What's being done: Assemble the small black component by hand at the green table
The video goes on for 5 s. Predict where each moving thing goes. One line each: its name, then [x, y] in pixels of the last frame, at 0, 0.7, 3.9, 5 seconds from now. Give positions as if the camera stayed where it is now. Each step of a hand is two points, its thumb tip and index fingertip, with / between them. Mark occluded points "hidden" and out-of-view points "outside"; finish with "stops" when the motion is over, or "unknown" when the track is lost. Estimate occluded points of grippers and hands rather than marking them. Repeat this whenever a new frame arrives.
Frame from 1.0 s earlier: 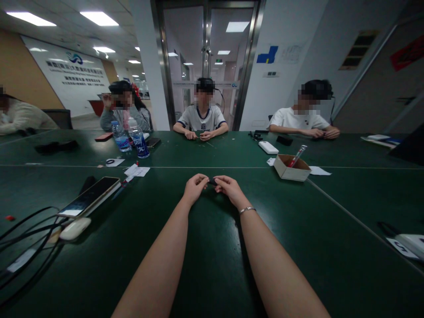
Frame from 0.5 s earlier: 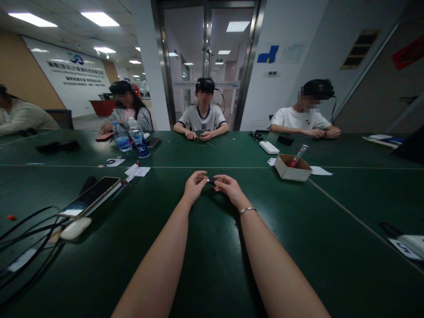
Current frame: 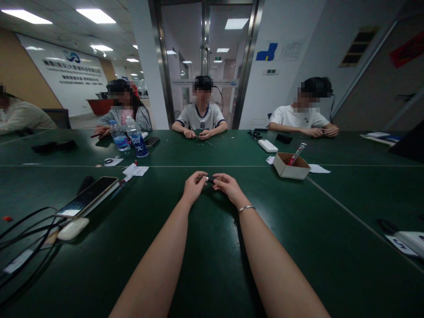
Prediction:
left hand: [206, 178]/[207, 174] [206, 177]/[206, 179] [212, 189]/[213, 186] [206, 178]/[204, 174]
right hand: [213, 182]/[213, 176] [213, 183]/[214, 176] [298, 193]/[295, 176] [212, 180]/[213, 174]

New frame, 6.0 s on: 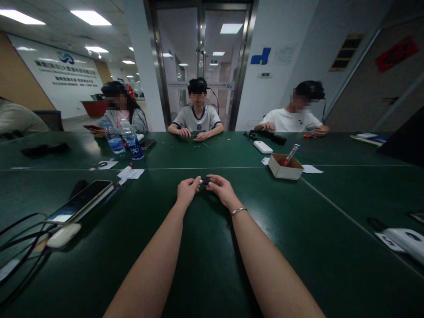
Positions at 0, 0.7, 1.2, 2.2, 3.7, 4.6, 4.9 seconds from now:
left hand: [200, 177]/[199, 188] [198, 176]/[198, 187] [202, 180]/[201, 178] stops

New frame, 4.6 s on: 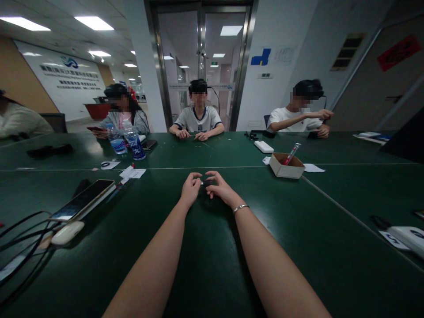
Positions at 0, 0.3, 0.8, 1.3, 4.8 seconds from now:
right hand: [204, 186]/[206, 175] [204, 186]/[206, 177] [206, 184]/[206, 178] [206, 187]/[205, 180] [202, 186]/[201, 182]

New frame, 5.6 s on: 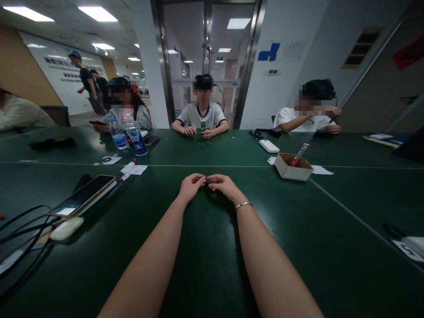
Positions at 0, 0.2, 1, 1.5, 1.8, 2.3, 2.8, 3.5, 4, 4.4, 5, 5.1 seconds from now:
left hand: [206, 179]/[205, 178] [206, 178]/[204, 177] [204, 171]/[201, 179] [202, 171]/[198, 181] [202, 172]/[200, 178] [204, 175]/[200, 179] [203, 174]/[199, 182] [202, 174]/[200, 184] [202, 172]/[199, 186] [205, 176]/[203, 173] [202, 174]/[201, 183] [202, 173]/[201, 184]
right hand: [208, 186]/[206, 180] [209, 179]/[208, 178] [210, 180]/[210, 174] [209, 181]/[209, 175] [209, 179]/[209, 175] [210, 179]/[211, 175] [210, 179]/[210, 175] [209, 181]/[209, 176] [211, 184]/[210, 176] [212, 176]/[212, 176] [210, 179]/[211, 175] [210, 179]/[210, 175]

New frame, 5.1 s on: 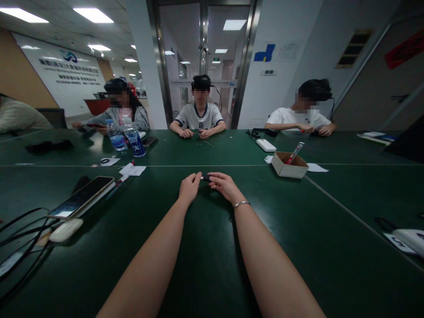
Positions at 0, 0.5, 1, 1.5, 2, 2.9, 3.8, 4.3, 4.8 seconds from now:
left hand: [200, 173]/[199, 183] [200, 173]/[200, 184] [201, 175]/[200, 179] [202, 176]/[202, 174] [203, 179]/[203, 175] [200, 173]/[197, 184] [204, 176]/[202, 176] stops

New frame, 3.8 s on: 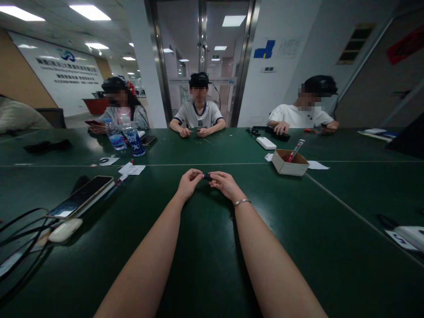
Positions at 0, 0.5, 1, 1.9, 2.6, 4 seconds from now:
small black component with metal tip: [207, 178] [206, 179] [206, 179] [206, 179] [206, 178] [200, 184]
right hand: [209, 175]/[210, 174] [208, 176]/[209, 175] [208, 176]/[209, 175] [208, 177]/[208, 175] [208, 177]/[208, 175] [203, 185]/[204, 178]

